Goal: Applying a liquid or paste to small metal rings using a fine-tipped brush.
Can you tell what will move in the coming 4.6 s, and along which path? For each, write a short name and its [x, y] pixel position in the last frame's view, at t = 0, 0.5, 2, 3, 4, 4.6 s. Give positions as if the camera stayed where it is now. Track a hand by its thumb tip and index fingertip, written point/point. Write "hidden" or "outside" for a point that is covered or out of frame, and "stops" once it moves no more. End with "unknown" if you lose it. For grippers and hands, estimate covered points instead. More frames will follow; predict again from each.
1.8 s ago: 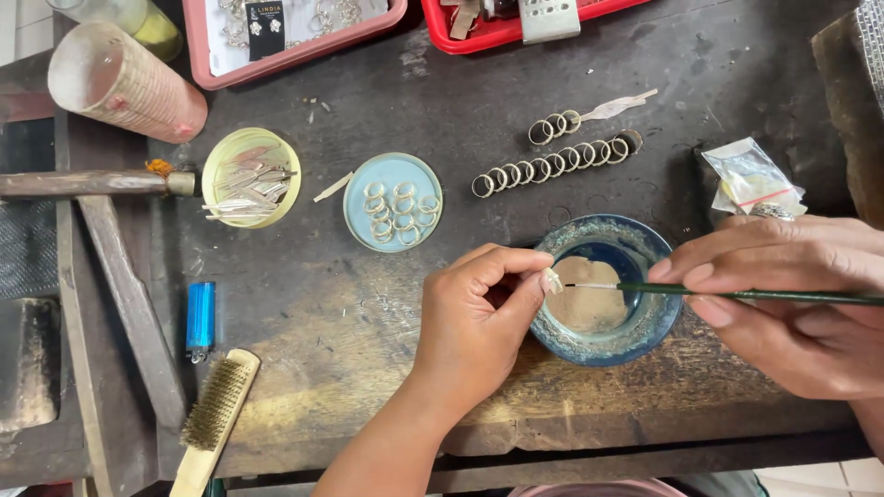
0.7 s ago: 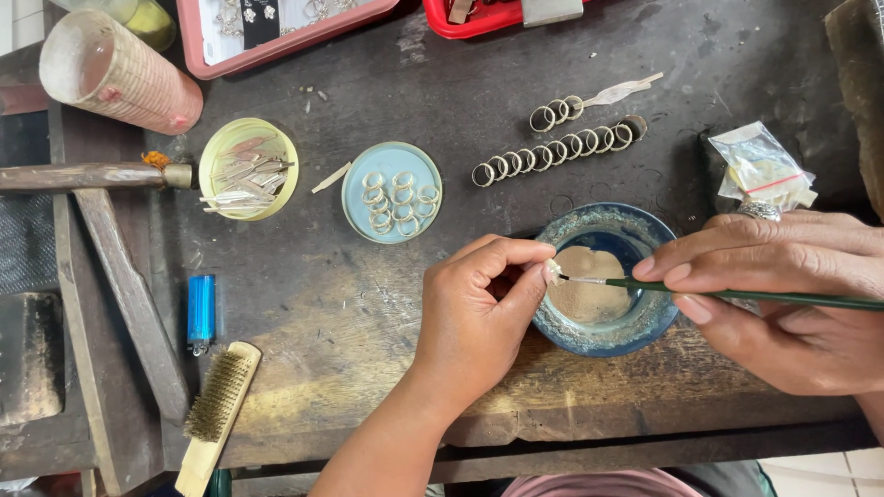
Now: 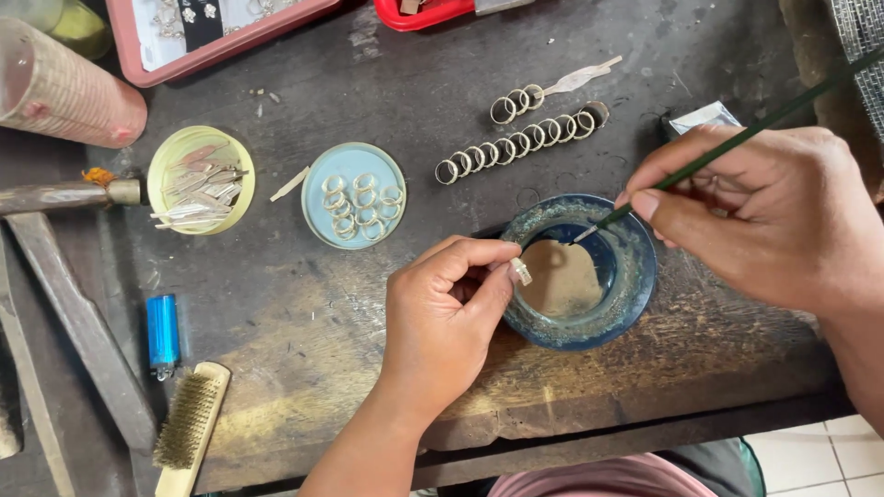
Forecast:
thin green paintbrush: [729, 144] [723, 152] [697, 287] [695, 294] [724, 201] [710, 160]
left hand: [514, 267]/[522, 256] [514, 267]/[522, 256] [515, 270]/[520, 260] [516, 272]/[521, 258] [516, 272]/[520, 255] [522, 280]/[522, 277]
right hand: [637, 196]/[628, 194] [633, 197]/[624, 199] [650, 293]/[626, 274] [646, 295]/[629, 275] [665, 235]/[643, 213] [628, 196]/[621, 197]

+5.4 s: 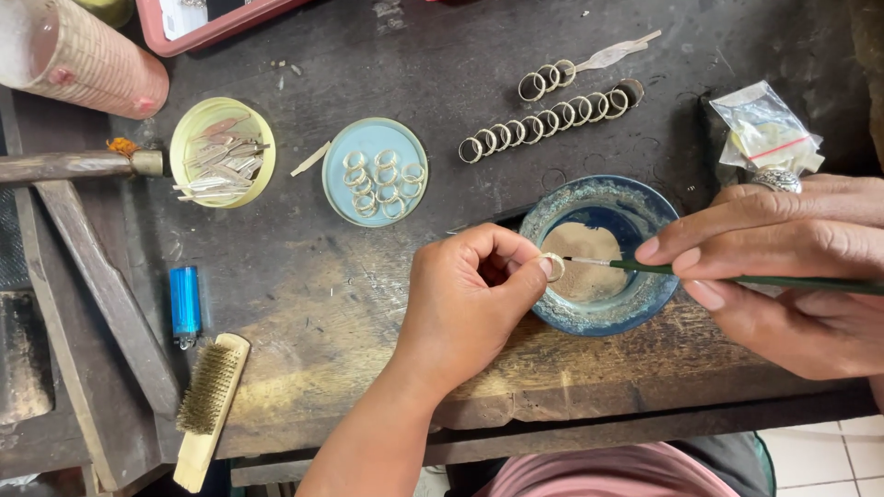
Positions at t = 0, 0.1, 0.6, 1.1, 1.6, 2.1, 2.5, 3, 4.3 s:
thin green paintbrush: [739, 277] [737, 281] [728, 287] [731, 288] [730, 294] [730, 293] [757, 273] [763, 119] [737, 273]
left hand: [546, 266]/[541, 276] [548, 266]/[540, 279] [550, 266]/[542, 279] [548, 267]/[543, 281] [550, 266]/[542, 279] [548, 267]/[543, 277] [550, 261]/[554, 264] [551, 264]/[560, 250] [552, 267]/[563, 253]
right hand: [694, 281]/[676, 264] [686, 279]/[676, 266] [677, 285]/[662, 269] [678, 288]/[668, 271] [678, 292]/[665, 276] [683, 290]/[666, 273] [719, 290]/[701, 264] [671, 171]/[667, 175] [682, 278]/[677, 261]

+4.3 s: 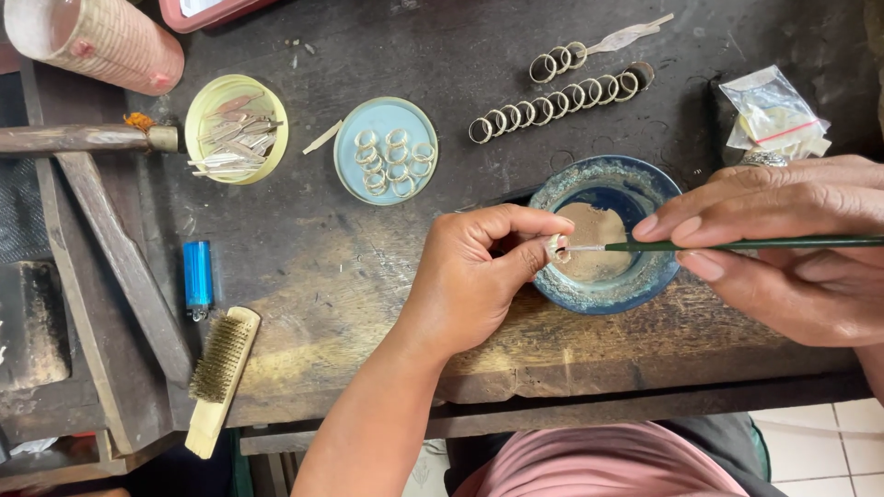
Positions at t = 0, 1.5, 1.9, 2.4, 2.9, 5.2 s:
thin green paintbrush: [739, 244] [733, 257] [734, 258] [732, 262] [734, 265] [877, 293]
small silver ring: [558, 248] [557, 250] [557, 251] [559, 251] [560, 252] [563, 211]
right hand: [685, 250]/[681, 233] [690, 266]/[671, 250] [694, 270]/[674, 245] [693, 271]/[673, 250] [690, 273]/[676, 256] [681, 304]/[682, 278]

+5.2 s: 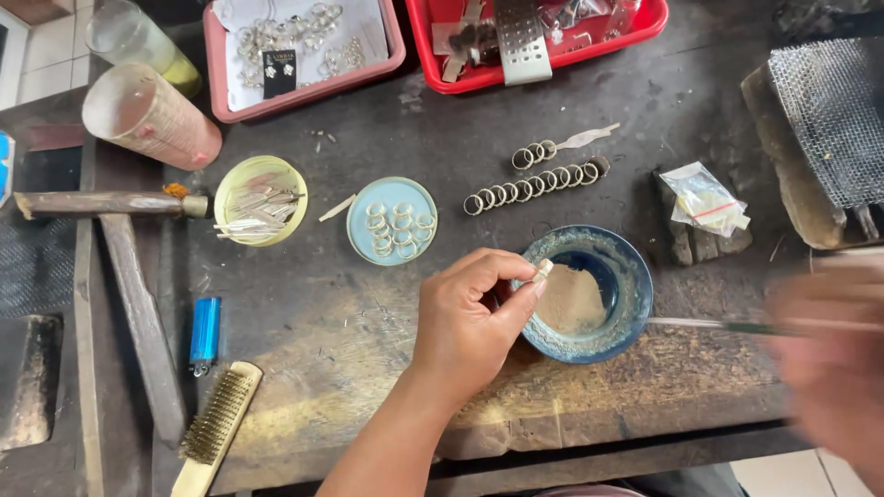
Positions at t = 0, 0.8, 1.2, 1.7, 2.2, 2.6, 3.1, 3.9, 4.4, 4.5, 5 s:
thin green paintbrush: [780, 329] [708, 173] [704, 180] [706, 235] [691, 276] [688, 276] [686, 279] [704, 226] [696, 198] [696, 199] [687, 274]
right hand: [641, 346]/[641, 325] [638, 217]/[636, 219] [635, 220]/[633, 220] [669, 251]/[656, 236] [640, 276]/[632, 262] [635, 274]/[625, 259] [635, 275]/[624, 263] [665, 245]/[655, 229] [632, 228]/[632, 226] [634, 229]/[635, 227] [657, 282]/[646, 267]

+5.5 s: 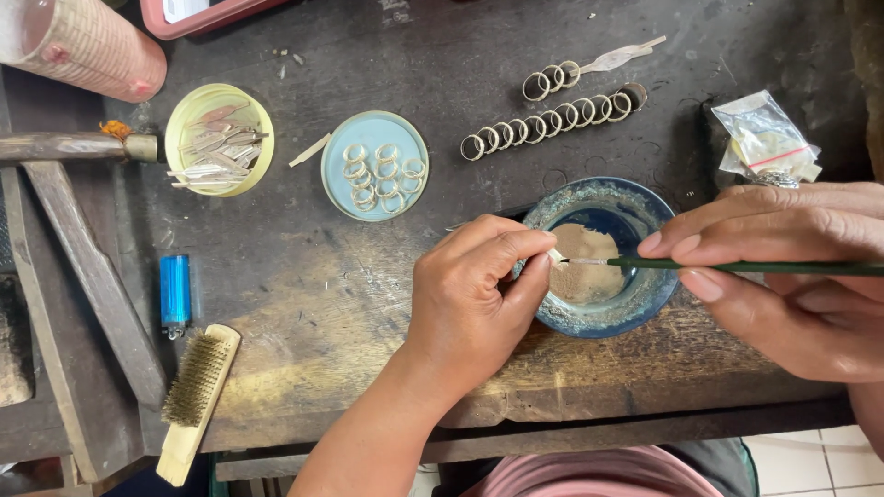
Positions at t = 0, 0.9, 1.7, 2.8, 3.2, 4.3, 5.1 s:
thin green paintbrush: [739, 266] [746, 264] [742, 274] [766, 194] [737, 283] [728, 291] [730, 287]
left hand: [542, 248]/[554, 240] [545, 250]/[557, 242] [549, 251]/[558, 243] [566, 261]/[560, 267] [566, 266]/[558, 280] stops
right hand: [688, 271]/[678, 253] [699, 273]/[684, 252] [684, 279]/[673, 257] [704, 217]/[697, 200] [673, 269]/[671, 256] [666, 273]/[663, 263] [670, 277]/[663, 261]

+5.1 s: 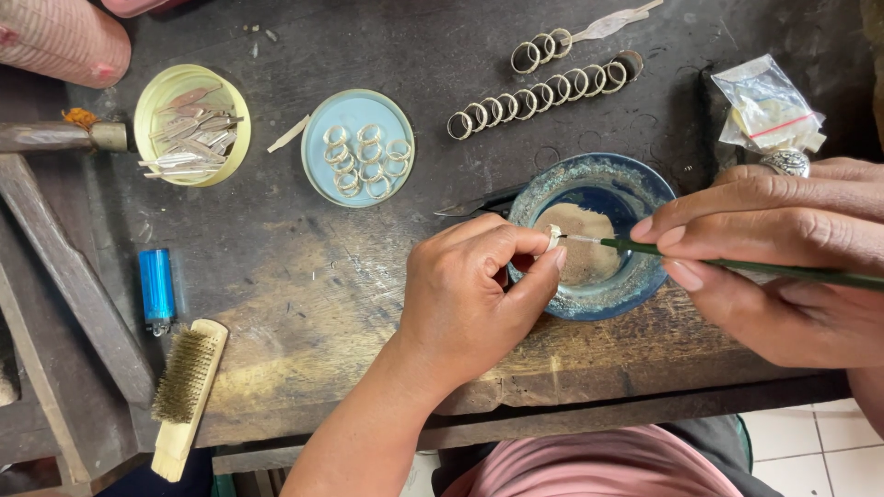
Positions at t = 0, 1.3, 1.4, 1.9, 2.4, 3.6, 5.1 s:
thin green paintbrush: [735, 264] [740, 268] [740, 270] [742, 273] [769, 245] [784, 247] [774, 265]
small silver ring: [554, 237] [557, 238] [557, 237] [558, 238] [562, 235] [566, 230] [533, 224]
left hand: [555, 247]/[550, 261] [553, 245]/[552, 256] [553, 245]/[552, 256] [555, 245]/[553, 256] [556, 244]/[557, 244] [558, 240]/[564, 235] [526, 233]/[525, 232]
right hand: [669, 255]/[663, 238] [670, 256]/[666, 238] [672, 256]/[665, 239] [672, 259]/[663, 242] [701, 250]/[688, 231] [703, 237]/[696, 222] [722, 263]/[736, 274]

